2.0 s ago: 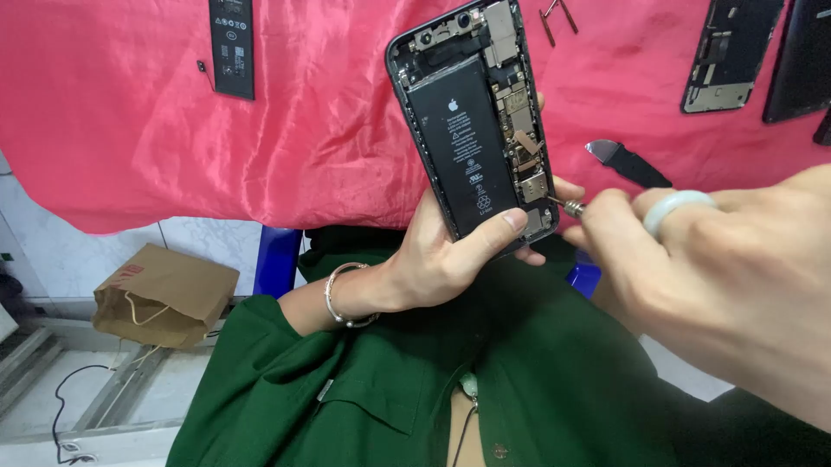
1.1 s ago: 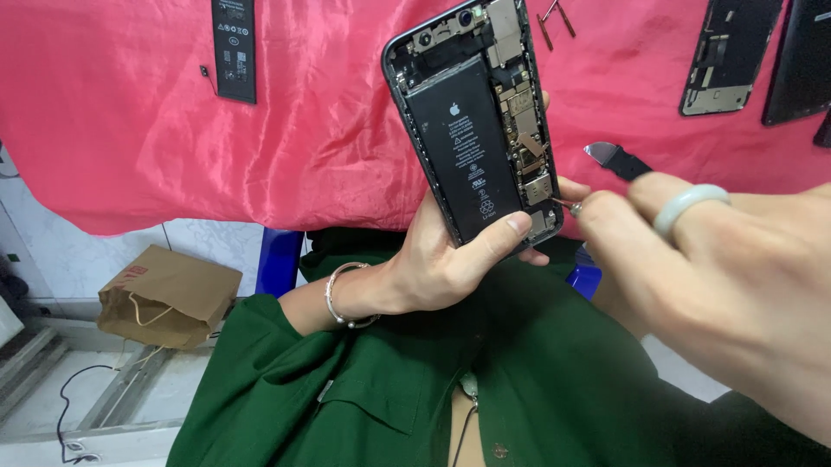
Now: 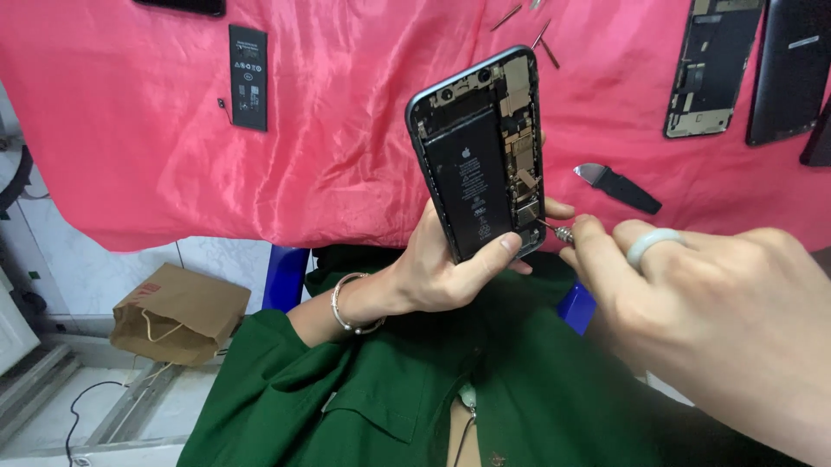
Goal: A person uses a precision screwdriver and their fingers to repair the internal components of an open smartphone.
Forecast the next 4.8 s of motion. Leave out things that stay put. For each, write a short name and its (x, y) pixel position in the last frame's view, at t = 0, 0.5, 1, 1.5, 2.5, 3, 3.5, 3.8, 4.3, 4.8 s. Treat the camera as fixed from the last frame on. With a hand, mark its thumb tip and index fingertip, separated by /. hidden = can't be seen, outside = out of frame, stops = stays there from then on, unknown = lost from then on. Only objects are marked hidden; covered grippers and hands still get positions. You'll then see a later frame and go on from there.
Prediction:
open smartphone with exposed battery: (478, 158) (504, 136) (646, 94) hidden outside outside outside outside outside outside
black precision screwdriver: (569, 236) (682, 158) (813, 105) outside hidden outside outside outside outside outside
small metal bracket plate: (526, 178) (557, 162) (696, 112) outside outside outside outside outside outside outside
left hand: (525, 236)/(558, 204) (528, 241)/(551, 194) (669, 216)/(678, 190) unknown
right hand: (609, 247)/(591, 218) (574, 219)/(612, 127) (695, 112)/(723, 145) outside outside outside outside outside outside outside

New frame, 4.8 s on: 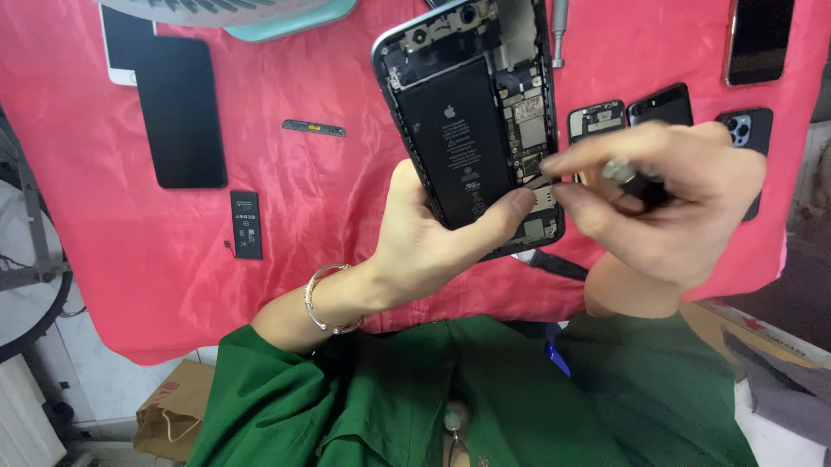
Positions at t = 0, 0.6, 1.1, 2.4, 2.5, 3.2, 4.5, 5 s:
open smartphone with exposed battery: (473, 126) (482, 133) stops
black precision screwdriver: (634, 180) (613, 220) (625, 200) (631, 196) (630, 194) (612, 191) (602, 180) (604, 190)
small metal bracket plate: (539, 182) (542, 199) (545, 210) (546, 209) (547, 209) hidden hidden hidden
left hand: (526, 190)/(530, 166) (532, 201)/(528, 200) (535, 212)/(542, 182) (533, 209)/(538, 183) (534, 209)/(541, 184) (535, 209)/(539, 187) (517, 193)/(515, 199) (522, 209)/(520, 196)
right hand: (553, 174)/(556, 158) (578, 226)/(572, 180) (549, 188)/(587, 171) (560, 207)/(587, 170) (552, 209)/(585, 168) (554, 191)/(588, 176) (555, 186)/(583, 163) (558, 201)/(586, 170)

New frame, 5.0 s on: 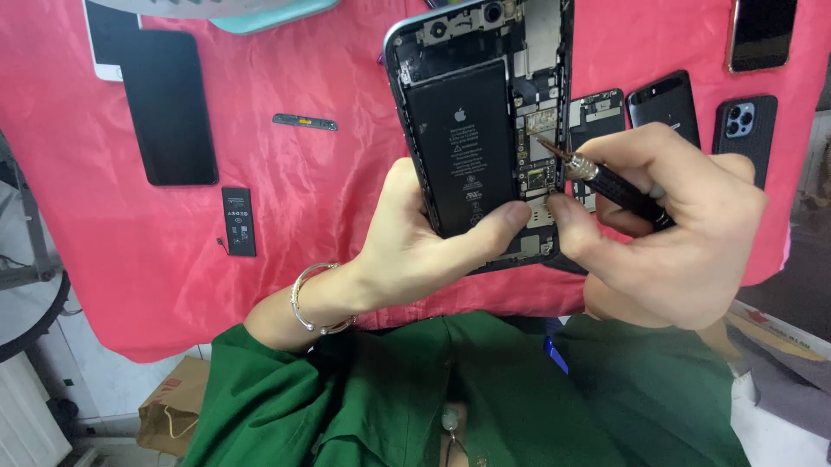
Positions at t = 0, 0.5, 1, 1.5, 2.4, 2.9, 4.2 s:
open smartphone with exposed battery: (482, 132) (485, 132) (484, 131) (489, 126) (484, 132) (485, 127) (468, 118)
black precision screwdriver: (608, 184) (603, 186) (603, 177) (608, 182) (589, 190) (591, 185) (620, 209)
left hand: (523, 205)/(521, 191) (520, 194)/(507, 213) (506, 188)/(487, 213) (521, 202)/(500, 209) (521, 199)/(503, 213) (518, 188)/(493, 216) (517, 190)/(510, 196)
right hand: (560, 197)/(589, 164) (555, 192)/(582, 169) (559, 182)/(580, 171) (568, 181)/(583, 171) (560, 196)/(566, 186) (562, 187)/(568, 184) (541, 189)/(559, 181)

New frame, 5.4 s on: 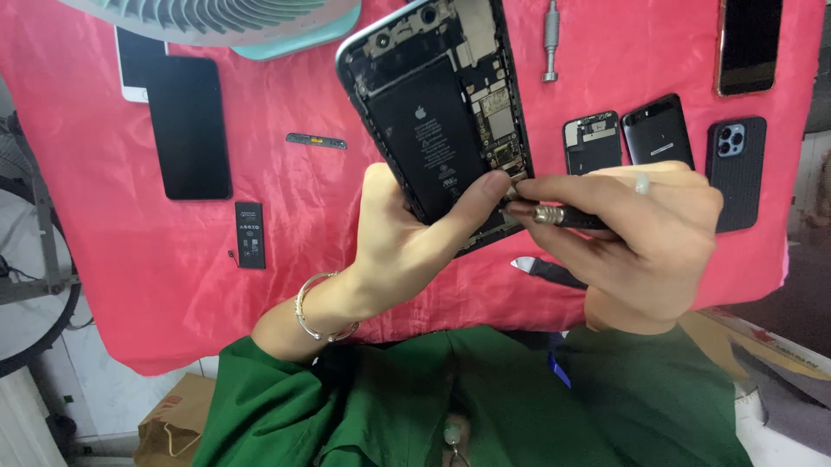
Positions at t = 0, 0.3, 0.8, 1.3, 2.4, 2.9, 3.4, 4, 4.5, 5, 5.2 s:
open smartphone with exposed battery: (441, 125) (441, 125) (454, 153) (440, 160) (460, 161) (404, 180) (375, 247) (392, 259) (384, 267) (366, 275) (365, 271)
black precision screwdriver: (569, 217) (561, 223) (593, 210) (502, 201) (621, 159) (605, 163) (481, 221) (477, 209) (492, 201) hidden hidden
small metal bracket plate: (514, 189) (519, 188) (478, 203) (461, 209) (578, 168) (557, 175) (431, 230) hidden hidden hidden hidden
left hand: (497, 177)/(491, 193) (488, 173)/(488, 183) (467, 181)/(474, 165) (442, 185)/(441, 175) (460, 199)/(484, 187) (422, 233)/(427, 205) (379, 268)/(388, 251) (386, 284)/(385, 233) (378, 285)/(380, 251) (364, 287)/(371, 263) (361, 292)/(373, 247)
right hand: (514, 206)/(528, 185) (528, 213)/(529, 187) (557, 201)/(559, 194) (474, 201)/(478, 219) (574, 164)/(592, 138) (564, 175)/(579, 148) (434, 225)/(442, 205) (454, 210)/(454, 198) (451, 215)/(454, 198) (439, 229)/(451, 219) (459, 214)/(454, 212)

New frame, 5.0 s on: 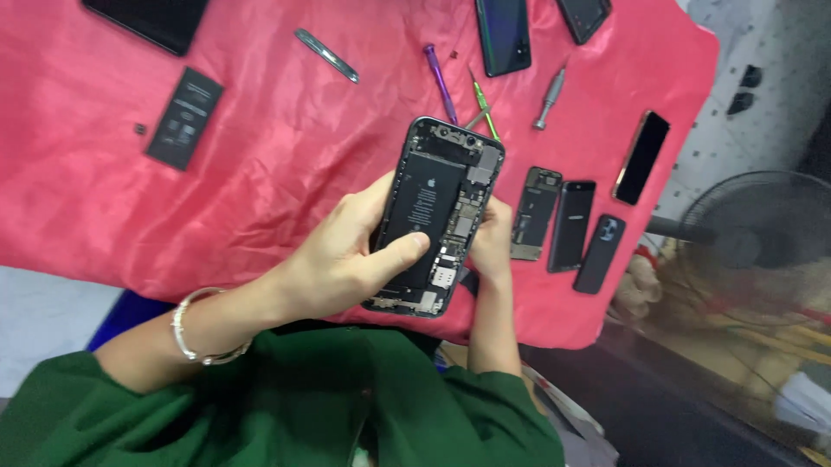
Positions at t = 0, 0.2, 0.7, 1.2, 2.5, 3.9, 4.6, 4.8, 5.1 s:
open smartphone with exposed battery: (434, 217) (428, 213) (419, 217) (440, 215) (488, 203) (450, 146) (453, 155) (454, 157) (456, 161)
black precision screwdriver: hidden hidden hidden (471, 205) (537, 213) (476, 191) stops
left hand: (427, 229)/(445, 206) (421, 234)/(441, 191) (417, 236)/(430, 205) (423, 235)/(430, 200) (483, 198)/(503, 168) (441, 176)/(437, 127) (439, 192)/(440, 141) (437, 193)/(443, 149) (433, 199)/(442, 154)
right hand: (434, 212)/(450, 207) (450, 207)/(447, 203) (425, 213)/(434, 201) (455, 210)/(460, 186) (515, 206)/(525, 195) (501, 170)/(499, 169) (497, 182)/(499, 180) stops

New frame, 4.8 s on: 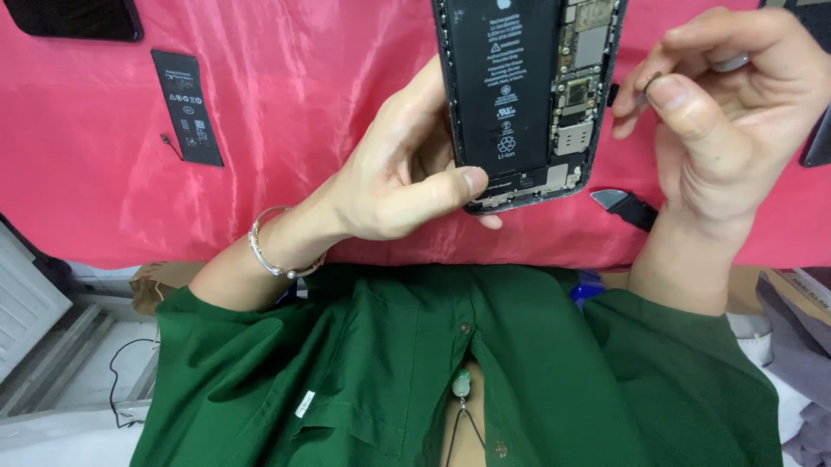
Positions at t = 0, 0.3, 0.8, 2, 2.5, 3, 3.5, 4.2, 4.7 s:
open smartphone with exposed battery: (527, 75) (535, 78) (534, 68) (561, 70) (562, 80) (568, 96) (567, 100) (567, 86) (563, 84)
small metal bracket plate: (651, 84) (647, 86) (661, 89) (638, 118) (634, 120) (637, 113) (648, 94) (634, 121) (616, 133)
left hand: (488, 173)/(507, 52) (488, 178)/(508, 61) (486, 158)/(516, 56) (517, 142)/(537, 86) (522, 145)/(538, 106) (532, 155)/(547, 112) (532, 158)/(545, 118) (529, 151)/(545, 103) (520, 149)/(538, 93)
right hand: (657, 73)/(679, 43) (652, 75)/(674, 54) (670, 75)/(689, 57) (642, 110)/(653, 89) (644, 108)/(653, 95) (648, 105)/(664, 83) (663, 95)/(661, 86) (648, 110)/(651, 99) (622, 121)/(633, 106)

